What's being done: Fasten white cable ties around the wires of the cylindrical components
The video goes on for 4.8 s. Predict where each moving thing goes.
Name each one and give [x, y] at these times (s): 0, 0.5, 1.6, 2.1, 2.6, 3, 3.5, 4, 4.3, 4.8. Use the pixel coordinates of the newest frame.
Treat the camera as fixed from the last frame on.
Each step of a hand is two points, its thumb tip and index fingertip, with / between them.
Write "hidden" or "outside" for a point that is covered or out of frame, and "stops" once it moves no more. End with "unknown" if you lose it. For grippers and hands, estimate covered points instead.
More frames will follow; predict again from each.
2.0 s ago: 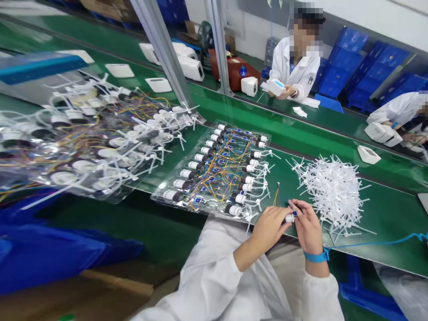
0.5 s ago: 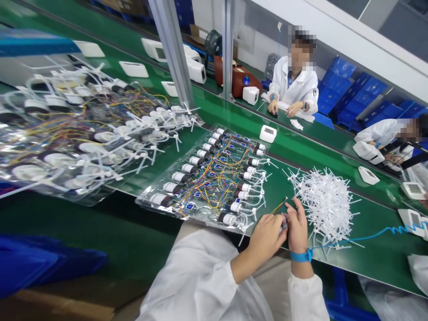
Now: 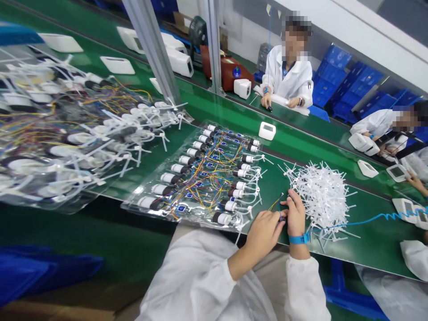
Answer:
black and white cylindrical component with wires: [281, 218] [278, 216] [277, 227] stops
white cable tie: hidden hidden [295, 216] [300, 218] [301, 219] [302, 226] [300, 225] [300, 224] [299, 225] [297, 227]
left hand: [281, 222]/[282, 223] [280, 219]/[282, 216] [282, 233]/[283, 223] [282, 227]/[284, 220] [284, 230]/[285, 221] [282, 228]/[282, 222] [282, 227]/[284, 224] [283, 228]/[283, 227] [282, 229]/[283, 228] [282, 231]/[281, 233]

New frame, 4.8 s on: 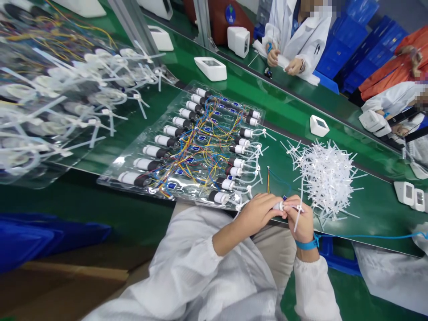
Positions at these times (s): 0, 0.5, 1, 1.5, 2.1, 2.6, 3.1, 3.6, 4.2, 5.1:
left hand: [284, 211]/[282, 213] [284, 212]/[283, 209] [283, 211]/[283, 207] [283, 210]/[280, 213] [282, 210]/[284, 206] [281, 212]/[280, 212] [283, 209]/[284, 204] [284, 212]/[284, 208] [281, 210]/[284, 205] [285, 195]/[285, 204]
right hand: [283, 206]/[285, 205] [283, 207]/[285, 206] [285, 207]/[285, 207] [283, 207]/[281, 209] [284, 206]/[283, 205] [282, 208]/[281, 211] [285, 207]/[285, 205] [283, 209]/[283, 210] [294, 210]/[292, 206] [297, 204]/[291, 211]

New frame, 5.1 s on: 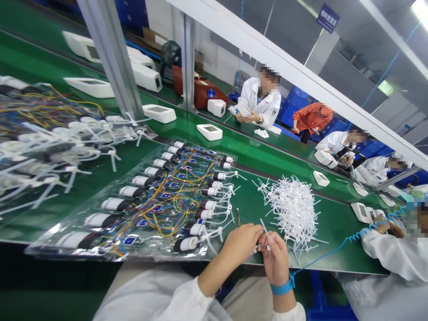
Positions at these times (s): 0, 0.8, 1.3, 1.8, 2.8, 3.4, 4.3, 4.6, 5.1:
white cable tie: [268, 241] [263, 229] [266, 234] [268, 231] [261, 237] [265, 236] [266, 237] [268, 238] hidden
left hand: [258, 232]/[259, 242] [252, 226]/[256, 227] [255, 231]/[260, 228] [253, 228]/[257, 221] [257, 229]/[259, 230] [253, 231]/[255, 232] [253, 232]/[256, 228] [254, 233]/[258, 230] [256, 235]/[259, 234]
right hand: [268, 238]/[264, 247] [264, 228]/[259, 231] [266, 229]/[262, 234] [268, 229]/[267, 219] [261, 233]/[258, 232] [258, 234]/[255, 232] [261, 232]/[257, 232] [260, 233]/[258, 235] [260, 234]/[257, 236]

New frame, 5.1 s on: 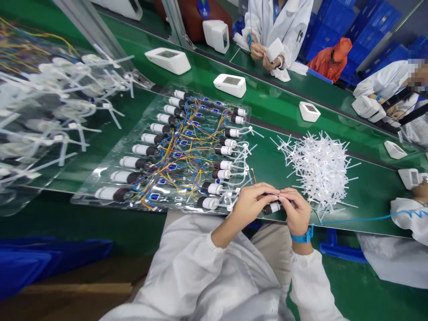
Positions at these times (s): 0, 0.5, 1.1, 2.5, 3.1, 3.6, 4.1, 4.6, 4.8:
white cable tie: hidden hidden hidden hidden hidden [293, 210] [293, 214] [293, 217] [298, 218]
left hand: [276, 196]/[280, 196] [276, 195]/[279, 192] [278, 195]/[281, 197] [277, 198]/[278, 197] [277, 198]/[278, 200] [275, 197]/[280, 196] [268, 199]/[280, 197] [279, 208]/[287, 200] [280, 214]/[289, 196]
right hand: [281, 196]/[277, 197] [281, 196]/[278, 195] [280, 197]/[277, 198] [279, 199]/[277, 199] [278, 199]/[275, 200] [298, 192]/[292, 189] [275, 219]/[275, 202] [282, 213]/[279, 203] [284, 210]/[283, 202]

